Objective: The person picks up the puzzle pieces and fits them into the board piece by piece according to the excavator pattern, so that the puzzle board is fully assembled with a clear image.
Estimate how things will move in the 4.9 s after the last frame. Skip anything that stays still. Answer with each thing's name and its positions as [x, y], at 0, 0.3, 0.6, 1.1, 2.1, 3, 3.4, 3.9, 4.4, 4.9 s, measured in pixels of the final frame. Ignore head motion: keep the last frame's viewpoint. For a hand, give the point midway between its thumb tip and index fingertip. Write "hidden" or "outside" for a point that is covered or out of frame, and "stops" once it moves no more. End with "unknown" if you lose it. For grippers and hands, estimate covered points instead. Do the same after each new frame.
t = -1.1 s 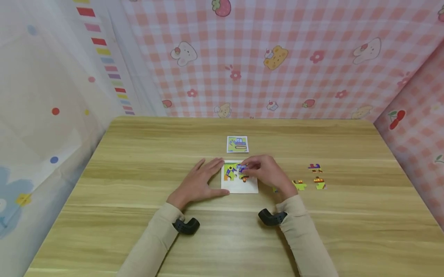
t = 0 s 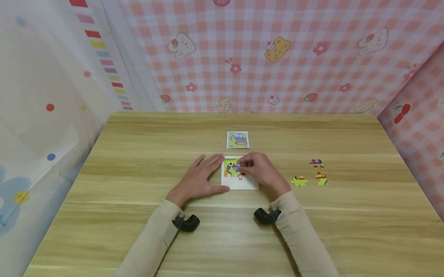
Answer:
right hand: [235, 166] [235, 166] [235, 166] [235, 167] [233, 170] [280, 158] [314, 160] stops

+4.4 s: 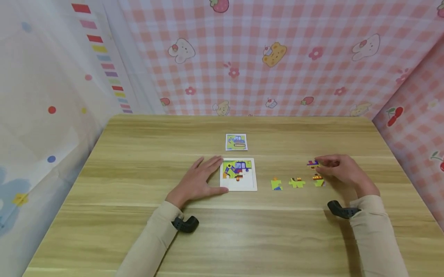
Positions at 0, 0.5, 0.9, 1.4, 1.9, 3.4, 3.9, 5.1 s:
purple and red excavator-rear puzzle piece: [313, 164] [316, 163] [319, 159] [276, 161] [248, 170] stops
right hand: [310, 163] [313, 162] [316, 159] [276, 158] [250, 168] [243, 172] stops

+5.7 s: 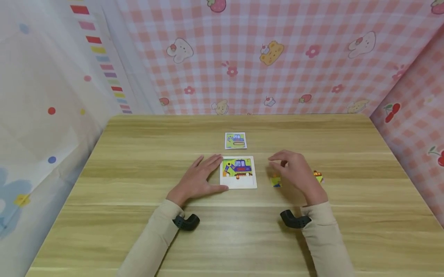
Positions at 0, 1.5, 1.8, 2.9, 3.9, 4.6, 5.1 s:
green corner puzzle piece with blue patch: [276, 182] [276, 180] [274, 180] [228, 178] stops
right hand: [266, 162] [271, 179] [269, 175] [227, 174] [225, 176] [228, 169] [280, 171]

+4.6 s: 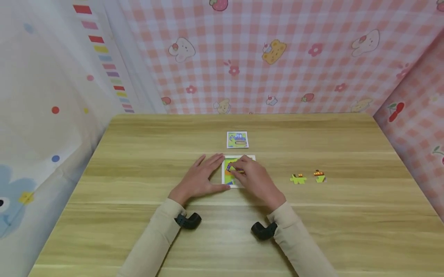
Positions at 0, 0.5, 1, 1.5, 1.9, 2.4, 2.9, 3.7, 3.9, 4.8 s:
wide green puzzle piece with track front: [298, 179] [298, 179] [298, 179] [298, 179] [295, 179] [265, 174] [240, 177] stops
right hand: [230, 169] [282, 170] [294, 177] [295, 178] [294, 177] [265, 172] [242, 175] [239, 176] [239, 176] [237, 179]

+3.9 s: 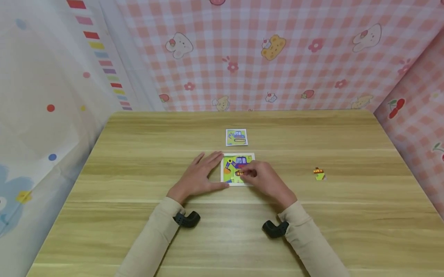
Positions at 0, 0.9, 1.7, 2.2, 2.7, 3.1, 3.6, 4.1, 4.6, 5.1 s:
green corner puzzle piece with orange track: [319, 174] [319, 174] [319, 174] [319, 174] [319, 174] [319, 174] [319, 177] [282, 170] [253, 173] [249, 175]
right hand: [238, 175] [236, 177] [256, 170] [307, 164] [312, 171] [312, 172] [313, 171] [277, 165] [250, 170] [246, 173]

